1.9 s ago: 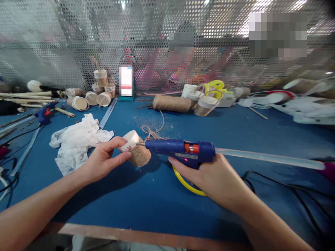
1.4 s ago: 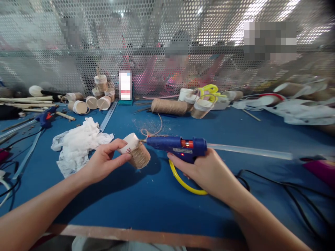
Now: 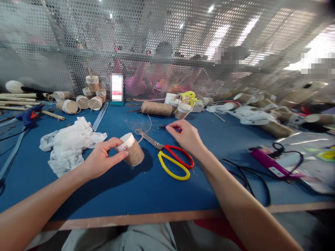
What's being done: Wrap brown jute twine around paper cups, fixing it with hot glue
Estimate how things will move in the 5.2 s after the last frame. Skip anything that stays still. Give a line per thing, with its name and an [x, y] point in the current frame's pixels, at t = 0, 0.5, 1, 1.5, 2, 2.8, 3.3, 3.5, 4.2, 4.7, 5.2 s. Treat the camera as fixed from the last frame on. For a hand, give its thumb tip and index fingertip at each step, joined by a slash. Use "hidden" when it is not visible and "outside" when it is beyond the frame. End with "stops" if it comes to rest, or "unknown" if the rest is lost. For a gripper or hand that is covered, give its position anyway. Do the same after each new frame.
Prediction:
twine-wrapped paper cup: [131, 150] [133, 157] [135, 161] [137, 161] [139, 164] [140, 174] [133, 176] [132, 176] [131, 173] [131, 163] [129, 165]
strand of brown jute twine: [143, 134] [143, 134] [146, 132] [146, 134] [146, 134] [149, 136] [145, 138] [145, 138] [146, 138] [147, 132] [146, 127]
left hand: [126, 152]/[126, 153] [129, 158]/[129, 160] [131, 162]/[134, 162] [132, 162]/[134, 163] [132, 163]/[132, 167] [130, 171]/[130, 174] [132, 174]/[132, 173] [132, 177]/[130, 175] [132, 171]/[132, 168] [129, 161]/[125, 161] [127, 165]/[125, 162]
right hand: [167, 127]/[167, 128] [143, 151]/[144, 150] [146, 152]/[148, 157] [148, 150]/[150, 156] [147, 150]/[146, 150] [146, 158]/[138, 154] [145, 161]/[141, 161] [145, 162]/[140, 162] [140, 160]/[137, 163] [141, 149]/[136, 145] [137, 152]/[135, 149]

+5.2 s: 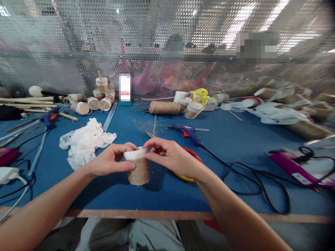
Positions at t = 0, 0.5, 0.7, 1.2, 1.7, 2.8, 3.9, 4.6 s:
twine-wrapped paper cup: [137, 167] [136, 165] [136, 165] [136, 163] [137, 162] [132, 157] [139, 146] [138, 146]
blue hot glue gun: [187, 131] [187, 131] [187, 131] [187, 131] [187, 131] [187, 131] [176, 146] [173, 150]
left hand: [135, 167]/[134, 164] [135, 165]/[135, 162] [134, 163]/[135, 161] [133, 161]/[132, 160] [134, 160]/[132, 159] [122, 144]/[125, 140] [136, 143]/[131, 146] [136, 144]/[133, 147]
right hand: [145, 154]/[143, 151] [143, 157]/[142, 154] [144, 154]/[144, 151] [144, 154]/[141, 151] [151, 148]/[146, 139] [185, 132]/[187, 130] [167, 151]/[164, 153] [164, 153]/[165, 157]

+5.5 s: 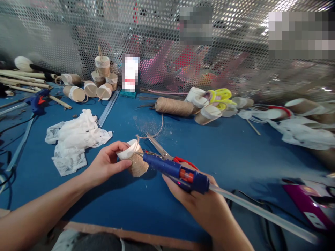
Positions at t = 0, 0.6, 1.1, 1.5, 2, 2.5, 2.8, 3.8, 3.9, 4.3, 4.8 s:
twine-wrapped paper cup: [136, 159] [136, 160] [137, 161] [137, 161] [136, 161] [137, 165] stops
blue hot glue gun: [180, 173] [182, 171] [183, 174] [182, 175] [178, 177] [188, 170] [189, 172] [186, 173] [187, 172] [187, 169] [186, 174]
left hand: [132, 161]/[125, 157] [131, 163]/[127, 159] [131, 165]/[126, 162] [131, 165]/[127, 161] [132, 164]/[128, 160] [130, 168]/[126, 161] stops
right hand: [170, 173]/[165, 179] [173, 173]/[169, 179] [174, 175]/[167, 179] [172, 179]/[166, 180] [170, 179]/[164, 184] [176, 173]/[172, 179] [174, 177]/[169, 179] [172, 178]/[168, 183] [173, 177]/[168, 179] [174, 174]/[169, 178] [172, 178]/[167, 179]

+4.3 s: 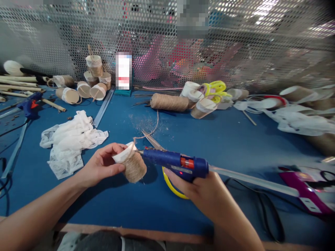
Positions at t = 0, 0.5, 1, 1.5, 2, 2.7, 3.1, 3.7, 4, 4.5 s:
twine-wrapped paper cup: [132, 163] [132, 164] [132, 164] [132, 163] [132, 163] [129, 156] [130, 158] [136, 167] [137, 172] [136, 170]
blue hot glue gun: [179, 164] [178, 169] [178, 165] [178, 168] [177, 169] [196, 131] [192, 135] [192, 140] stops
left hand: [125, 167]/[120, 161] [125, 166]/[121, 161] [125, 166]/[120, 161] [125, 166]/[121, 162] [125, 166]/[121, 162] [123, 163]/[117, 162] [125, 166]/[116, 162] [126, 174]/[121, 171] [130, 178]/[123, 171] [130, 175]/[122, 169]
right hand: [169, 170]/[164, 174] [167, 174]/[162, 175] [169, 171]/[165, 178] [168, 174]/[165, 175] [167, 173]/[162, 177] [188, 135]/[192, 142] [189, 134]/[190, 136] [139, 146]/[138, 149] [144, 145]/[144, 147] [143, 145]/[143, 148]

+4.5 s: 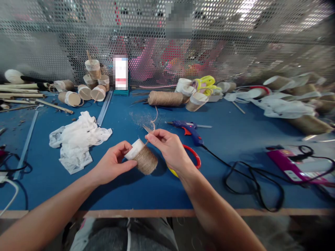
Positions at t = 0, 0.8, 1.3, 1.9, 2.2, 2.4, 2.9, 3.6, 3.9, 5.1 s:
twine-wrapped paper cup: [142, 157] [139, 152] [138, 151] [139, 150] [138, 150] [138, 151] [138, 152] [139, 153] [139, 152] [138, 151]
blue hot glue gun: [189, 128] [189, 128] [189, 128] [189, 128] [189, 128] [189, 128] [189, 128] [189, 128] [189, 128] [184, 121]
strand of brown jute twine: [153, 128] [150, 127] [147, 126] [149, 125] [148, 126] [146, 127] [146, 125] [146, 126] [145, 129] [143, 127]
left hand: [138, 161]/[130, 158] [134, 158]/[129, 155] [139, 154]/[135, 153] [139, 153]/[135, 153] [137, 153]/[133, 155] [137, 154]/[132, 155] [140, 151]/[135, 151] [139, 158]/[134, 157] [137, 157]/[134, 156] [134, 155]/[132, 155]
right hand: [146, 135]/[147, 138] [143, 136]/[146, 141] [140, 136]/[143, 140] [144, 135]/[145, 140] [143, 136]/[145, 141] [142, 136]/[144, 142] [141, 137]/[143, 142] [141, 138]/[143, 142] [149, 131]/[148, 136] [185, 127]/[184, 128]

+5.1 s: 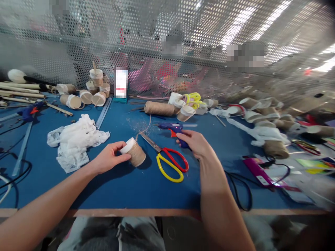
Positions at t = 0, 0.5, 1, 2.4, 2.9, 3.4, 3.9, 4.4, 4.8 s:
blue hot glue gun: [175, 129] [164, 135] [167, 137] [161, 136] [161, 136] [162, 135] [162, 136] [156, 139] [162, 142]
left hand: [131, 155]/[128, 155] [130, 156]/[128, 153] [132, 156]/[131, 151] [119, 138]/[118, 142] [117, 134]/[117, 141] [108, 126]/[106, 142] [117, 136]/[116, 138] [132, 151]/[129, 151] [130, 153]/[129, 153]
right hand: [175, 134]/[175, 135] [156, 145]/[155, 148] [155, 145]/[158, 147] [148, 144]/[151, 144] [148, 145]/[151, 144] [149, 145]/[152, 145] [148, 144]/[152, 144] [144, 148]/[147, 149] [152, 150]/[155, 152]

